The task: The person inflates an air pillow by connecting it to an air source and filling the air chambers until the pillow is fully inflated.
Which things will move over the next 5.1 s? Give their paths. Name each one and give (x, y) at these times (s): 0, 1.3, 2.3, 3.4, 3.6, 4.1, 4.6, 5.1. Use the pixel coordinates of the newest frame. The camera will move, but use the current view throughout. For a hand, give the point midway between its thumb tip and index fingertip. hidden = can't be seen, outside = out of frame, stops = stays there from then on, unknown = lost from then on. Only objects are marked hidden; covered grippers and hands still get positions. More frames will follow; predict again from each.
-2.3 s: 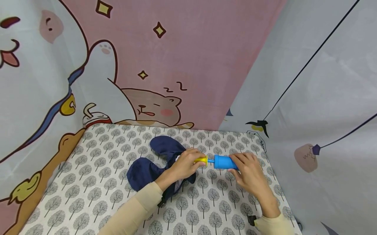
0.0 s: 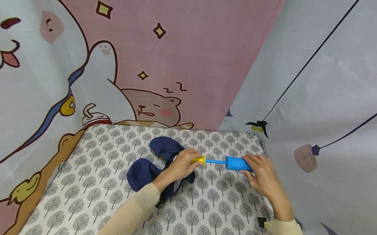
blue hand pump with yellow nozzle: (231, 163) (219, 162) (239, 163) (227, 162) (224, 163) (220, 163) (231, 165) (241, 164)
right hand: (247, 165) (227, 163) (259, 166) (238, 164) (235, 164) (228, 165) (244, 167) (260, 166)

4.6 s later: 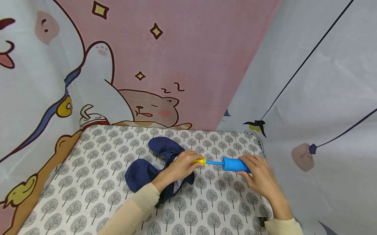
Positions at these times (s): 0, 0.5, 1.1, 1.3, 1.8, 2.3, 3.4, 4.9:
blue hand pump with yellow nozzle: (229, 164) (239, 163) (235, 164) (232, 164) (225, 163) (219, 163) (237, 163) (224, 164)
right hand: (242, 166) (258, 166) (250, 165) (246, 165) (236, 164) (228, 165) (255, 165) (234, 166)

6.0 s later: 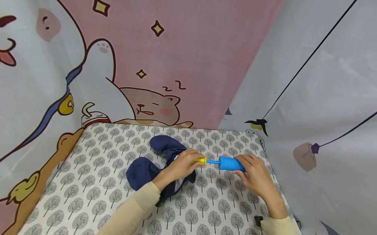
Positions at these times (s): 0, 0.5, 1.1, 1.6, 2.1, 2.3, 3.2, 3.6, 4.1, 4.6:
blue hand pump with yellow nozzle: (227, 163) (238, 164) (236, 163) (227, 163) (221, 163) (220, 163) (238, 163) (234, 163) (225, 162) (220, 164)
right hand: (236, 164) (256, 166) (249, 163) (239, 164) (229, 164) (227, 165) (256, 165) (249, 164) (236, 164) (228, 165)

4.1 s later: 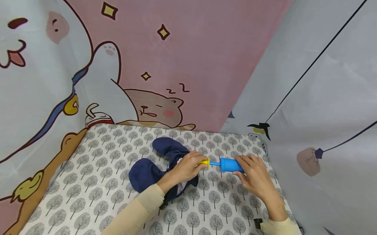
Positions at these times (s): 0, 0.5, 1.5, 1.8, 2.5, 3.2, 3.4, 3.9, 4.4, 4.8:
blue hand pump with yellow nozzle: (228, 165) (223, 166) (243, 166) (237, 165) (224, 165) (228, 164) (234, 165) (243, 166) (233, 166) (227, 165)
right hand: (239, 167) (231, 168) (261, 168) (253, 167) (233, 166) (240, 167) (249, 167) (261, 168) (246, 168) (236, 167)

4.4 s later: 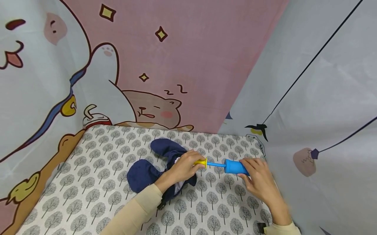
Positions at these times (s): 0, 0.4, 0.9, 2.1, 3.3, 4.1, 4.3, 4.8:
blue hand pump with yellow nozzle: (231, 166) (224, 166) (221, 165) (235, 165) (224, 166) (240, 165) (240, 165) (232, 166)
right hand: (244, 169) (233, 167) (229, 166) (249, 166) (232, 167) (258, 167) (257, 167) (245, 167)

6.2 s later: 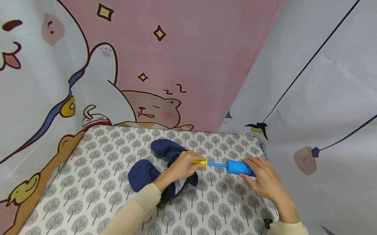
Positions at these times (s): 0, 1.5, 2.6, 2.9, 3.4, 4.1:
blue hand pump with yellow nozzle: (232, 167) (224, 164) (233, 165) (239, 166) (237, 167) (225, 165)
right hand: (245, 169) (231, 165) (247, 167) (257, 167) (252, 168) (232, 167)

